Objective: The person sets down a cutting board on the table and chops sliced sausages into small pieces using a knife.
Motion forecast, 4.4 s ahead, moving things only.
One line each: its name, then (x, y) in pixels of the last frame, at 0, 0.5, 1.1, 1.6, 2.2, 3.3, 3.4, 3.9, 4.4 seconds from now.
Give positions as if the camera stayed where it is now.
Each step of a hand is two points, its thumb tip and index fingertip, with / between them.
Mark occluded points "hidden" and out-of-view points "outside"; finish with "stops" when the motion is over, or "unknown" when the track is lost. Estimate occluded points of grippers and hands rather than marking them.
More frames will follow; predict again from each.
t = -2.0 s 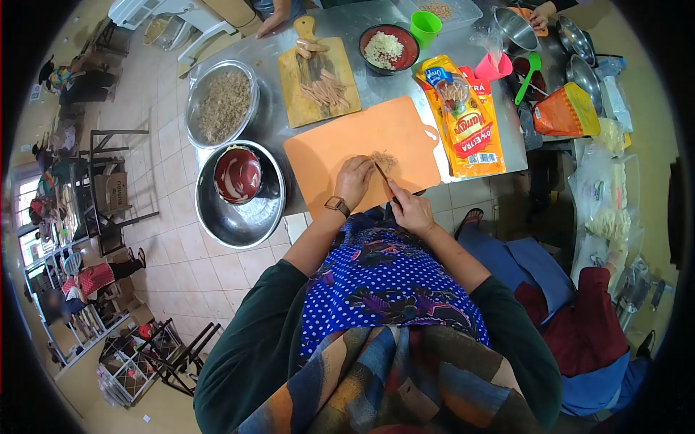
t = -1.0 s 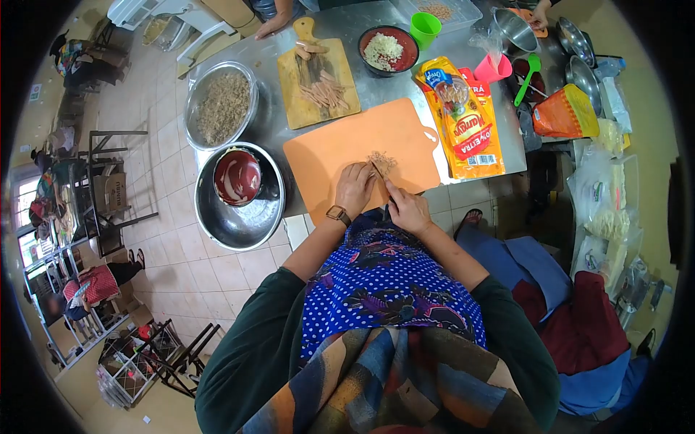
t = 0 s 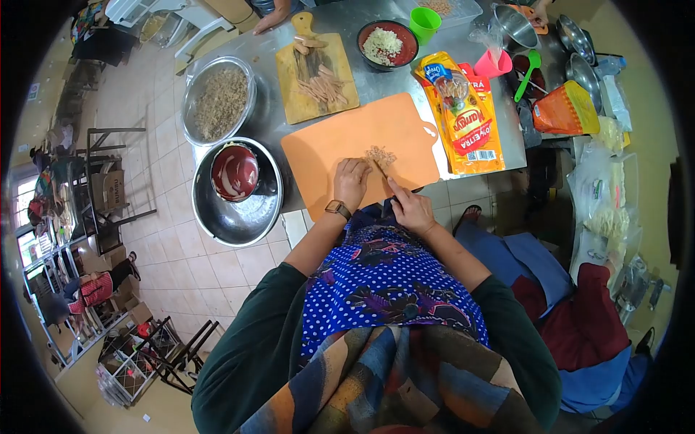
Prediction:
small kitchen knife: (386, 176) (376, 172) (386, 178) (374, 174) (378, 182) (374, 180) (374, 180) (378, 187) (370, 181)
right hand: (396, 204)/(390, 178) (386, 198)/(380, 173) (395, 206)/(390, 179) (383, 200)/(379, 176) (387, 208)/(384, 182) (383, 208)/(380, 182) (382, 208)/(379, 182) (386, 214)/(383, 187) (377, 206)/(374, 180)

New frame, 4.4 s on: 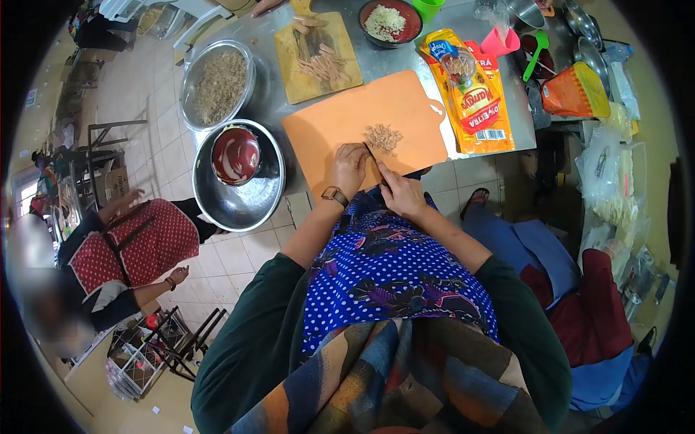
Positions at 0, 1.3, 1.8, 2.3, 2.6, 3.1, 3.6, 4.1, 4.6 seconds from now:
right hand: (383, 187)/(380, 159) (391, 198)/(385, 172) (384, 195)/(377, 168) (383, 195)/(374, 169) (395, 183)/(390, 157) (397, 193)/(391, 167) (390, 190)/(384, 164) (389, 193)/(382, 166) (393, 198)/(386, 170)

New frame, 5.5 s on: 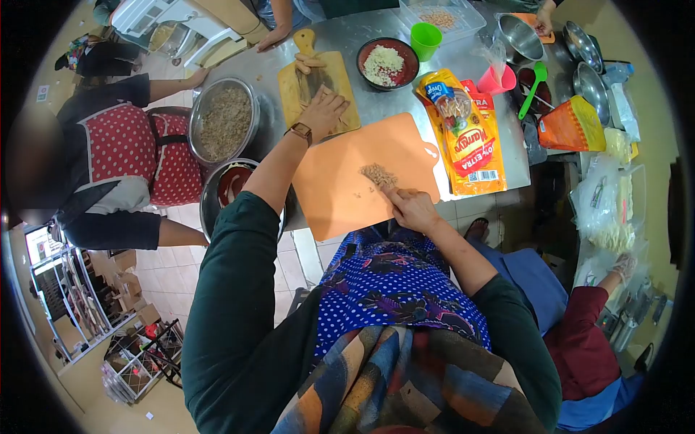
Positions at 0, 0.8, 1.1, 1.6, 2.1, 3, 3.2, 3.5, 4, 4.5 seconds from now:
small kitchen knife: (381, 187) (385, 179) (383, 182) (379, 187) (375, 191) (369, 192) (368, 193) (367, 195) (365, 193) (367, 199)
bunch of sausage strips: (329, 109) (324, 104) (350, 175) (355, 188) stops
left hand: (331, 117)/(349, 101) (336, 112)/(340, 104) (353, 183)/(358, 173) (354, 181)/(356, 168) (346, 175)/(349, 168) (360, 196)/(356, 181) (357, 194)/(358, 185) stops
right hand: (395, 208)/(384, 186) (399, 204)/(392, 181) (396, 207)/(389, 180) (391, 213)/(386, 188) (388, 214)/(383, 192) (382, 219)/(375, 194) stops

